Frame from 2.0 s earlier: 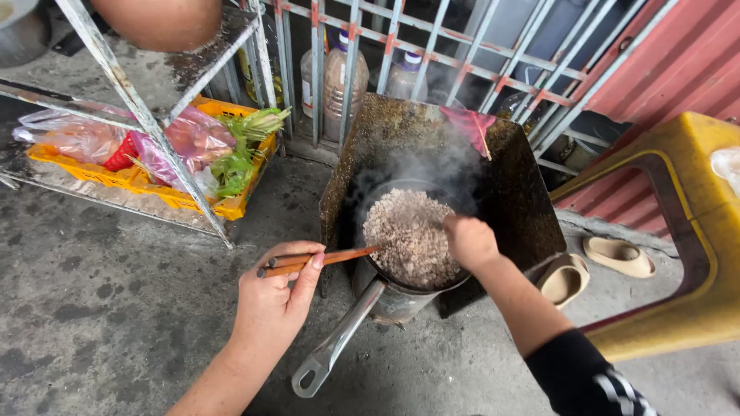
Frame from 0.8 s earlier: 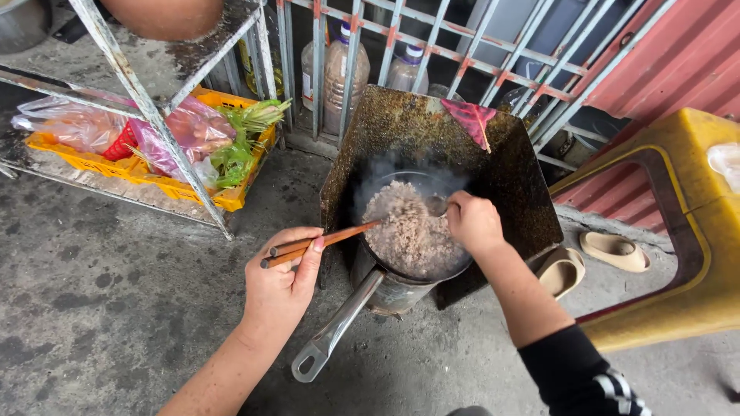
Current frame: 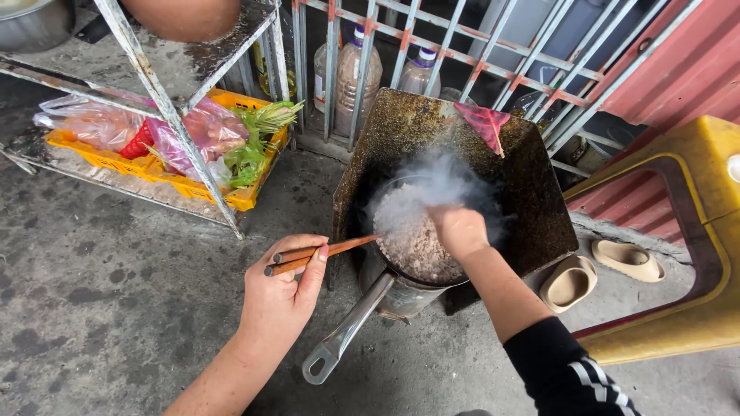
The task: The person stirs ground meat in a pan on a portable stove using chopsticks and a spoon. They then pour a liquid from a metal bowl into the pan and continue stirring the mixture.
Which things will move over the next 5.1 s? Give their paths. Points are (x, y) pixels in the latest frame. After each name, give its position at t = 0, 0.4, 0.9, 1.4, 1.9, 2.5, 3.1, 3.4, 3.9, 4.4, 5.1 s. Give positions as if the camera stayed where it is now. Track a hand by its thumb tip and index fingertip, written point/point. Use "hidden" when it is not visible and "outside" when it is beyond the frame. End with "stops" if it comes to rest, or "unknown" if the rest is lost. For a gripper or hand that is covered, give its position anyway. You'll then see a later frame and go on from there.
metal spoon: (430, 210) (443, 190) (461, 208) (477, 244) (452, 237) (470, 248) (427, 222) (438, 232) (429, 213) (428, 203) (445, 206)
right hand: (452, 225)/(417, 200) (468, 210)/(440, 190) (462, 227)/(468, 222) (487, 236)/(483, 245) (475, 247)/(457, 243) (479, 242)/(467, 249) (436, 222)/(428, 223) (450, 235)/(438, 240) (439, 218)/(429, 222) (437, 208)/(427, 209) (466, 220)/(448, 203)

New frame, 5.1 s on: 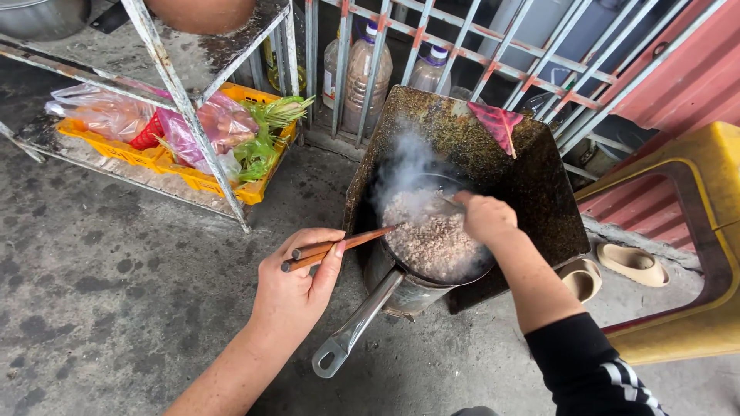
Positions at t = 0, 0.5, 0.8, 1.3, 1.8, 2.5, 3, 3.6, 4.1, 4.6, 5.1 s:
pair of wooden chopsticks: (340, 245) (341, 244) (337, 244) (333, 238) (335, 239) (339, 238) (337, 235) (347, 252) (353, 256) (354, 258) (352, 251)
metal spoon: (453, 202) (471, 208) (481, 248) (462, 231) (463, 245) (434, 250) (433, 235) (431, 219) (438, 214) (454, 200) (475, 199)
left hand: (337, 246)/(340, 239) (337, 241)/(340, 237) (332, 237)/(334, 237) (329, 235)/(332, 233) (332, 236)/(335, 234) (339, 234)/(339, 233) (331, 232)/(333, 229) (342, 250)/(349, 259) (351, 258)/(352, 250) (353, 262)/(355, 255) (349, 256)/(352, 246)
right hand: (474, 216)/(456, 200) (481, 216)/(478, 220) (488, 247)/(480, 253) (486, 234)/(476, 229) (481, 240)/(474, 239) (444, 250)/(438, 246) (449, 243)/(443, 244) (467, 226)/(429, 220) (467, 225)/(437, 215) (481, 213)/(449, 202) (488, 214)/(478, 209)

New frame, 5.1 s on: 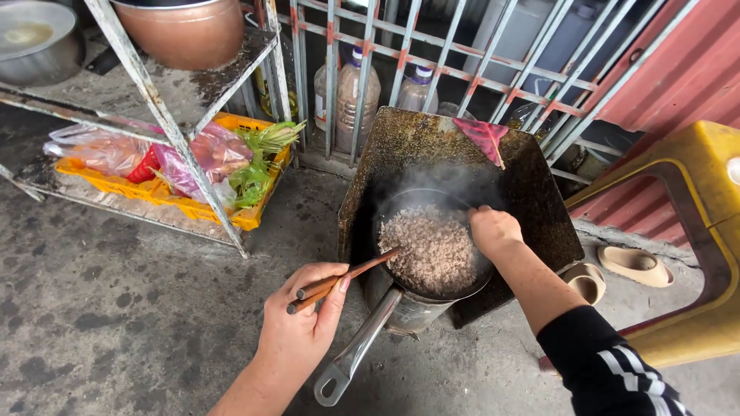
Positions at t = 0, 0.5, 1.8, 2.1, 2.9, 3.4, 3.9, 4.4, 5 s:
pair of wooden chopsticks: (345, 277) (347, 275) (341, 275) (339, 277) (339, 279) (339, 277) (341, 276) (355, 292) (371, 299)
metal spoon: (469, 213) (454, 234) (449, 261) (445, 264) (468, 265) (462, 262) (459, 262) (458, 245) (412, 235)
left hand: (341, 282)/(345, 271) (342, 278)/(346, 270) (339, 280)/(341, 271) (337, 280)/(339, 272) (336, 283)/(339, 274) (335, 281)/(338, 272) (336, 280)/(339, 272) (353, 297)/(354, 285) (368, 303)/(370, 295)
right hand: (483, 227)/(474, 223) (466, 242)/(462, 249) (468, 263)/(457, 257) (467, 267)/(451, 267) (477, 253)/(473, 258) (473, 254)/(469, 258) (476, 255)/(474, 261) (475, 236)/(469, 238) (426, 238)/(425, 243)

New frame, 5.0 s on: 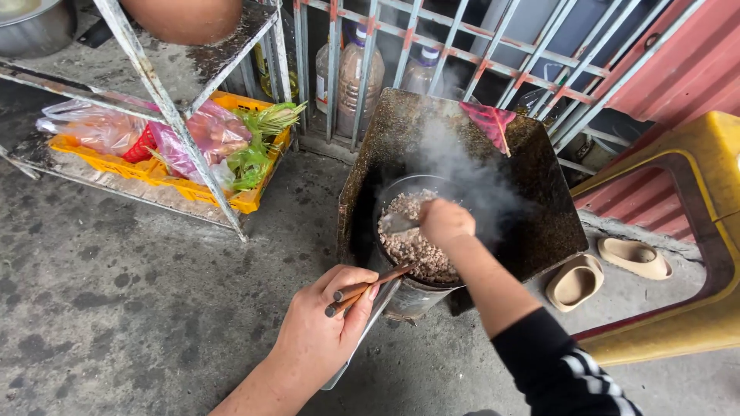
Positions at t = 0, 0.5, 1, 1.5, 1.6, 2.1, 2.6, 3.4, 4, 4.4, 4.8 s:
pair of wooden chopsticks: (372, 285) (368, 289) (359, 281) (355, 278) (354, 276) (353, 269) (355, 264) (351, 268) (342, 260) (344, 253) (347, 251)
metal spoon: (414, 222) (426, 248) (411, 216) (432, 198) (441, 214) (463, 202) (466, 212) (476, 257) (447, 244) (421, 245) (459, 223)
left hand: (369, 290)/(371, 281) (366, 296)/(371, 285) (360, 285)/(362, 276) (360, 281)/(362, 272) (358, 280)/(361, 271) (353, 278)/(356, 266) (355, 273)/(356, 261) (343, 270)/(338, 277) (336, 259)/(336, 264) (339, 257)/(331, 260) (331, 257)/(330, 255)
right hand: (429, 226)/(427, 230) (457, 248)/(453, 244) (449, 235)/(424, 222) (460, 225)/(436, 205) (466, 234)/(464, 236) (479, 218)/(471, 210) (482, 226)/(471, 220) (486, 255)/(484, 264) (462, 246)/(452, 249) (435, 249)/(435, 260) (472, 243)/(472, 244)

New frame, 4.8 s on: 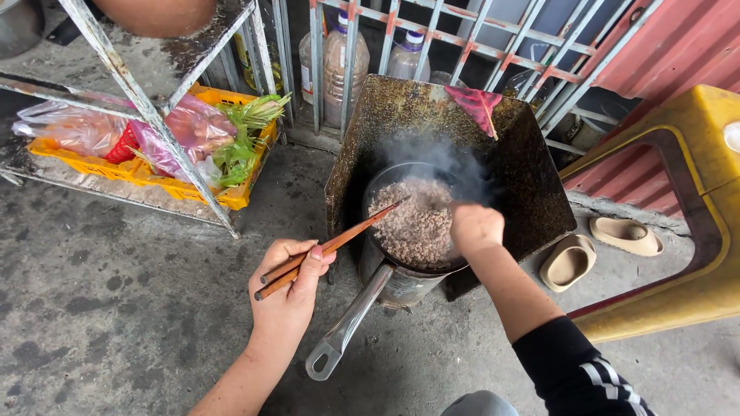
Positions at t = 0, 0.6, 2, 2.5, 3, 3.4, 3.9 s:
pair of wooden chopsticks: (333, 244) (336, 239) (321, 234) (333, 234) (330, 237) (334, 236) (337, 245)
metal spoon: (449, 210) (464, 220) (431, 189) (421, 245) (448, 218) (457, 244) (443, 245)
left hand: (317, 251)/(316, 249) (311, 245)/(311, 245) (298, 241)/(298, 240) (308, 242)/(308, 242) (305, 245)/(304, 243) (308, 243)/(307, 241) (322, 254)/(321, 249)
right hand: (463, 230)/(463, 231) (483, 230)/(466, 229) (444, 208)/(443, 208) (438, 253)/(431, 256) (461, 231)/(454, 225) (468, 248)/(457, 245) (462, 253)/(456, 257)

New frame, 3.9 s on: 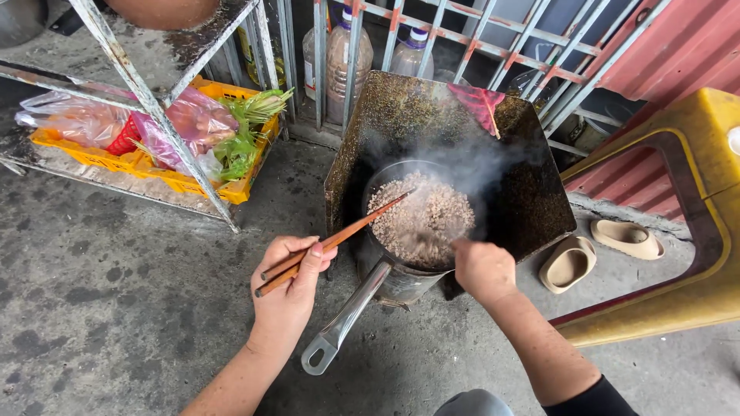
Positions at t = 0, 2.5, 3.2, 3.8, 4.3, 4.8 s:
pair of wooden chopsticks: (333, 240) hidden (449, 260) (450, 272) (414, 285) (499, 289)
metal spoon: (442, 243) hidden (460, 268) stops
metal bowl: (20, 20) (20, 20) hidden hidden hidden (323, 218)
left hand: (318, 249)/(317, 244) outside unknown

